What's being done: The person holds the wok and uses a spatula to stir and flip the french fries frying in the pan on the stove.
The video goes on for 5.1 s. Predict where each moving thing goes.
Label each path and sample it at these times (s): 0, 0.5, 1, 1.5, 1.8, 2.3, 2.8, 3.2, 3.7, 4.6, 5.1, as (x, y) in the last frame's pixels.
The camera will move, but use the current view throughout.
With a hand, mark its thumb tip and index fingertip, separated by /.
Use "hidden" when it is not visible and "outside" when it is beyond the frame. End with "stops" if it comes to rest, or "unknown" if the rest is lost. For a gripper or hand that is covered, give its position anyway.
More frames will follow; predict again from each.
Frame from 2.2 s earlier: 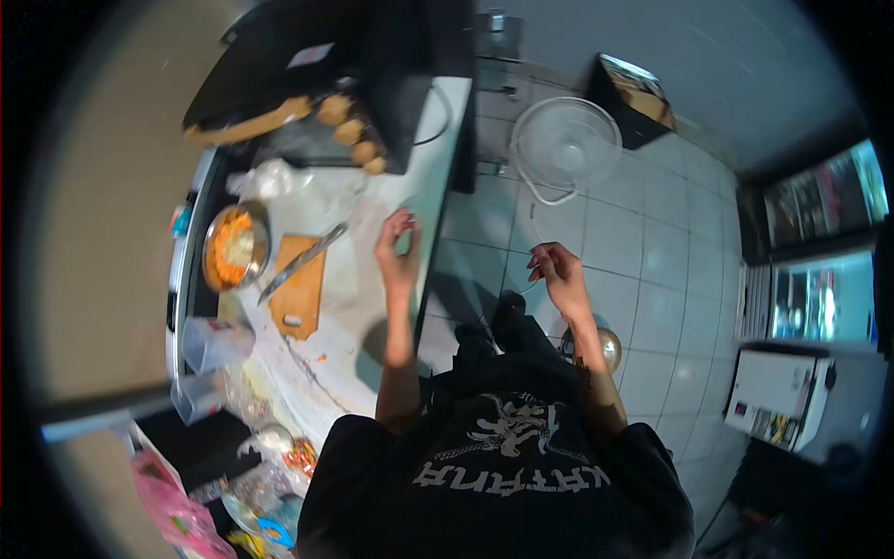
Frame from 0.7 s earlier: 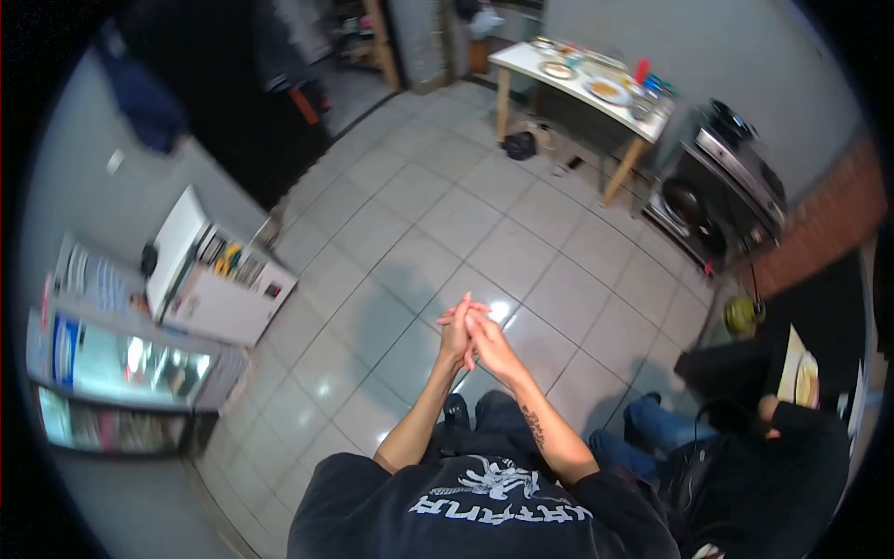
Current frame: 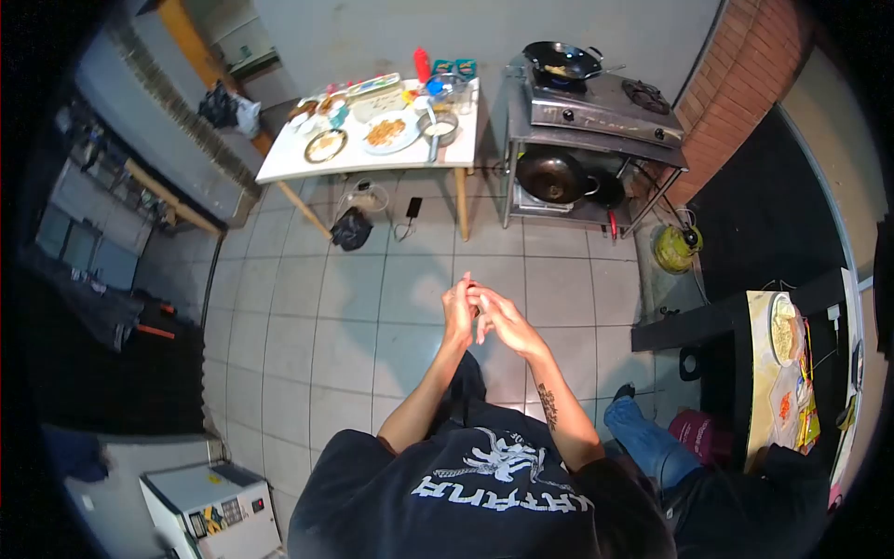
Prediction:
slotted metal spatula: (598, 70) (598, 70) (598, 70) (591, 43) (587, 35) (566, 28) (570, 30) (579, 48) (571, 42) stops
left hand: (459, 274)/(477, 288) (521, 90)/(533, 101) (527, 49)/(526, 52) (527, 53)/(521, 59) stops
right hand: (481, 297)/(460, 301) (617, 130)/(614, 129) (616, 71)/(624, 78) (606, 43)/(605, 45) (588, 33)/(591, 35) (572, 31)/(573, 29) (580, 37)/(581, 33) (593, 45)/(594, 48) (592, 37)/(589, 42) (590, 42)/(588, 46) (586, 44)/(585, 48)

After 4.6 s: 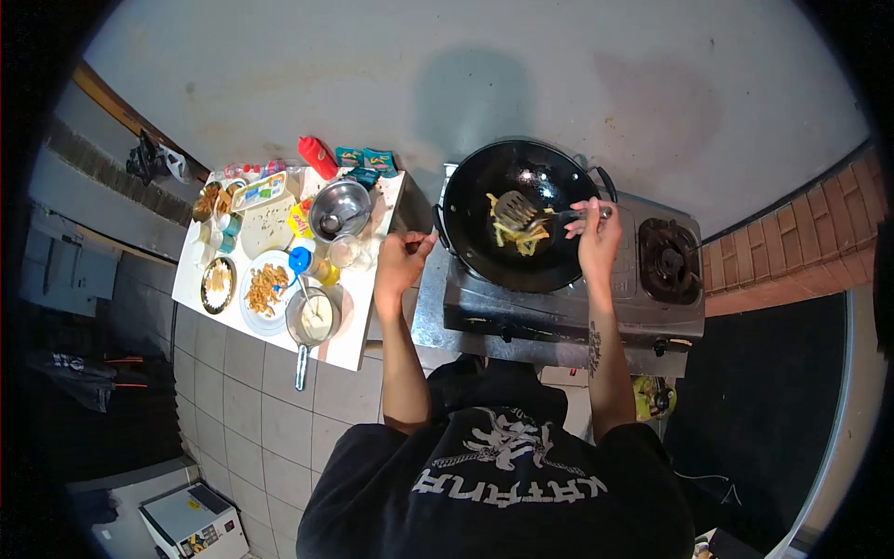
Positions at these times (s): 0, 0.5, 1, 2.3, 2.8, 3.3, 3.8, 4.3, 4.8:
slotted metal spatula: (536, 214) (537, 220) (592, 226) (592, 203) (543, 216) (552, 228) (576, 215) (539, 204) (576, 204)
batch of pale yellow french fries: (520, 226) (524, 231) (523, 228) (515, 222) (495, 220) (517, 227) (520, 227) (495, 221) (513, 224)
left hand: (434, 240)/(431, 246) (444, 236)/(435, 242) (448, 227)/(433, 241) (449, 230)/(436, 242) (447, 227)/(433, 241) (448, 225)/(431, 242) (447, 224)/(433, 240) (444, 227)/(432, 243) (441, 230)/(433, 243)
right hand: (594, 200)/(586, 205) (582, 204)/(576, 210) (612, 195)/(617, 202) (606, 197)/(609, 195) (576, 201)/(572, 204) (568, 246)/(574, 235) (582, 194)/(590, 197) (563, 199)/(565, 199) (588, 209)/(593, 202)

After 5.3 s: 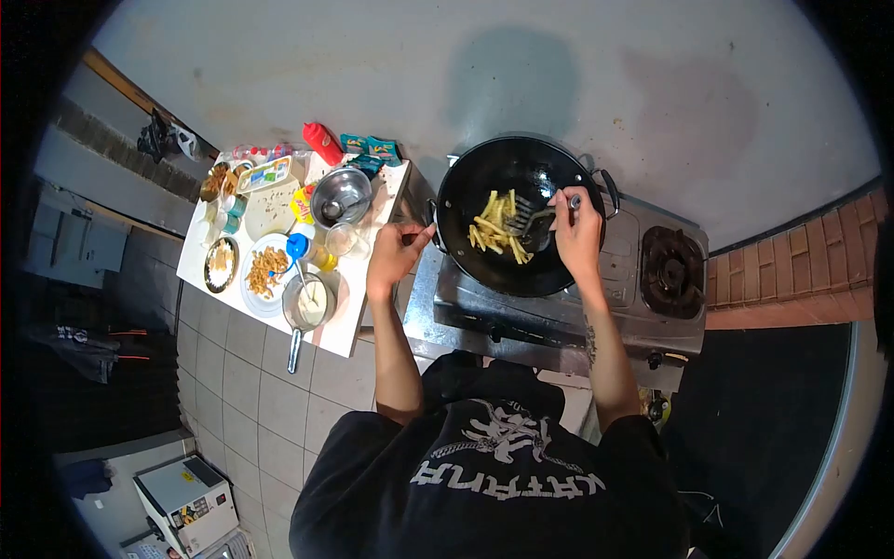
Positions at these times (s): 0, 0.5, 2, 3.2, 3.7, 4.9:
slotted metal spatula: (532, 214) (520, 218) (535, 225) (530, 217) (551, 210) (580, 211)
batch of pale yellow french fries: (497, 228) (508, 229) (503, 228) (489, 214) (512, 212) (527, 204)
right hand: (557, 195)/(560, 197) (540, 230)/(542, 220) (554, 228)/(557, 222) (568, 198)/(565, 203) (575, 211)/(576, 208) (606, 226)/(608, 219)

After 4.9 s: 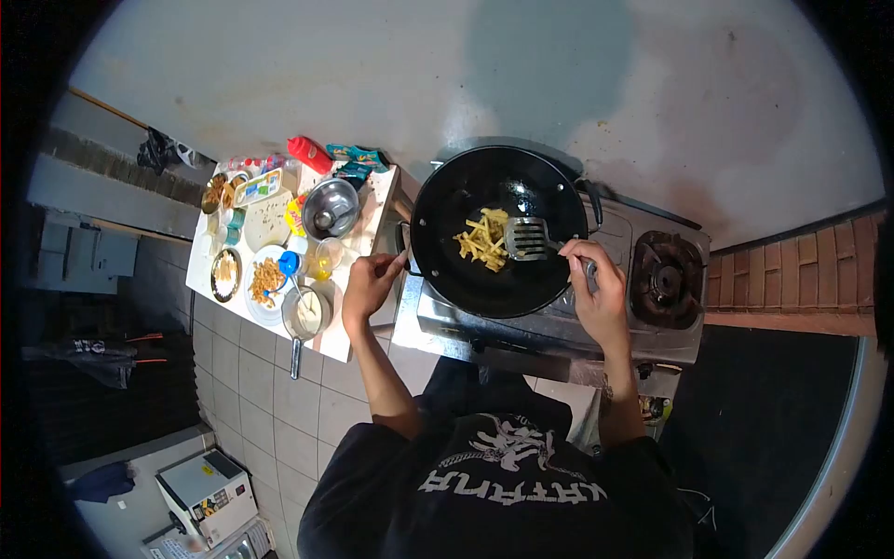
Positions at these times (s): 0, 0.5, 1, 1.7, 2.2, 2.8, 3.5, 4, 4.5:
slotted metal spatula: (542, 243) (545, 256) (550, 246) (544, 258) (563, 244) (546, 222) (518, 252) (506, 266) (522, 262)
batch of pale yellow french fries: (483, 239) (488, 242) (483, 245) (484, 248) (490, 248) (487, 247) (477, 256) (484, 251) (502, 237)
right hand: (571, 260)/(572, 252) (570, 265)/(572, 260) (571, 261)/(574, 253) (554, 293)/(558, 281) (572, 286)/(578, 276) (551, 242)/(558, 230) (536, 276)/(537, 270) (545, 264)/(545, 262) (555, 257)/(557, 256)

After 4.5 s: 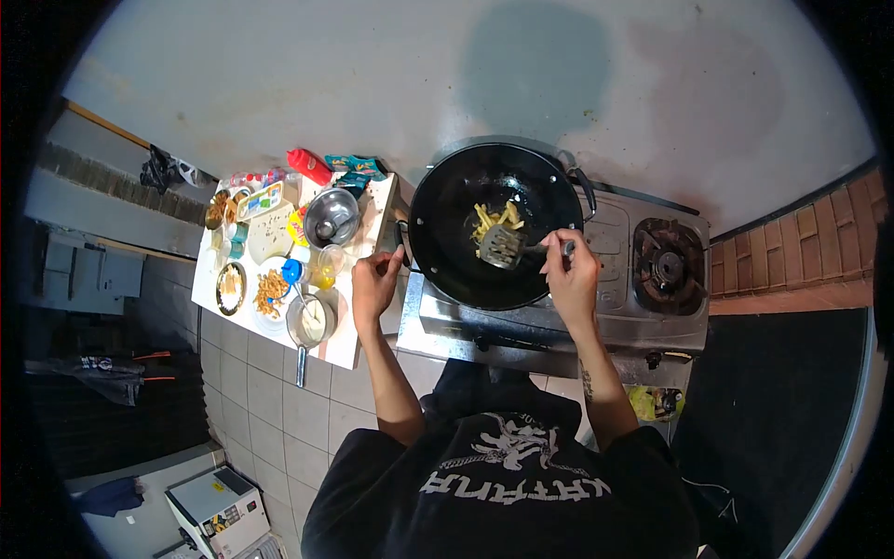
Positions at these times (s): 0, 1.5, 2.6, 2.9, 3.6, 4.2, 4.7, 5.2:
slotted metal spatula: (517, 249) (529, 251) (525, 268) (526, 258) (514, 222) (507, 227) (525, 224) (497, 223)
batch of pale yellow french fries: (496, 225) (492, 228) (491, 236) (487, 233) (475, 230) (468, 216) (464, 220) (454, 224)
right hand: (549, 241)/(551, 240) (561, 242)/(562, 242) (560, 253)/(560, 258) (561, 244)/(562, 248) (526, 221)/(532, 218) (554, 226)/(553, 228) (558, 222)/(559, 224) (517, 232)/(520, 229)

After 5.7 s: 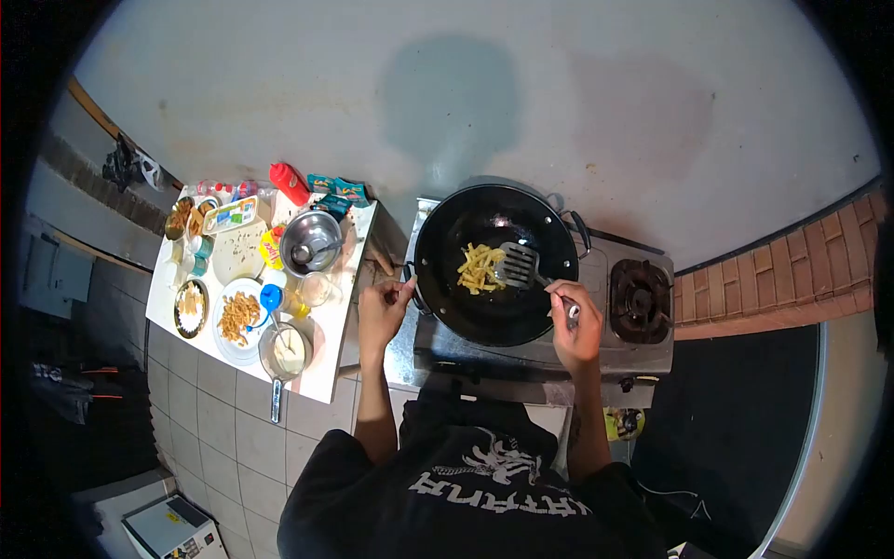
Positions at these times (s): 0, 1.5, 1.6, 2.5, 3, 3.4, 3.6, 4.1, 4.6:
slotted metal spatula: (532, 274) (525, 310) (527, 301) (541, 291) (552, 276) (520, 272) (509, 276) (534, 277) (541, 280)
batch of pale yellow french fries: (482, 268) (478, 292) (475, 292) (487, 275) (490, 270) (478, 270) (477, 268) (481, 272) (487, 269)
left hand: (416, 281)/(405, 292) (415, 282)/(401, 279) (414, 278)/(399, 275) (408, 256)/(403, 256) stops
right hand: (552, 298)/(555, 292) (551, 334)/(550, 330) (546, 336)/(546, 330) (553, 324)/(554, 320) (572, 291)/(572, 285) (558, 270)/(555, 270) (554, 272)/(550, 273) (577, 280)/(573, 280) (556, 270)/(560, 270)

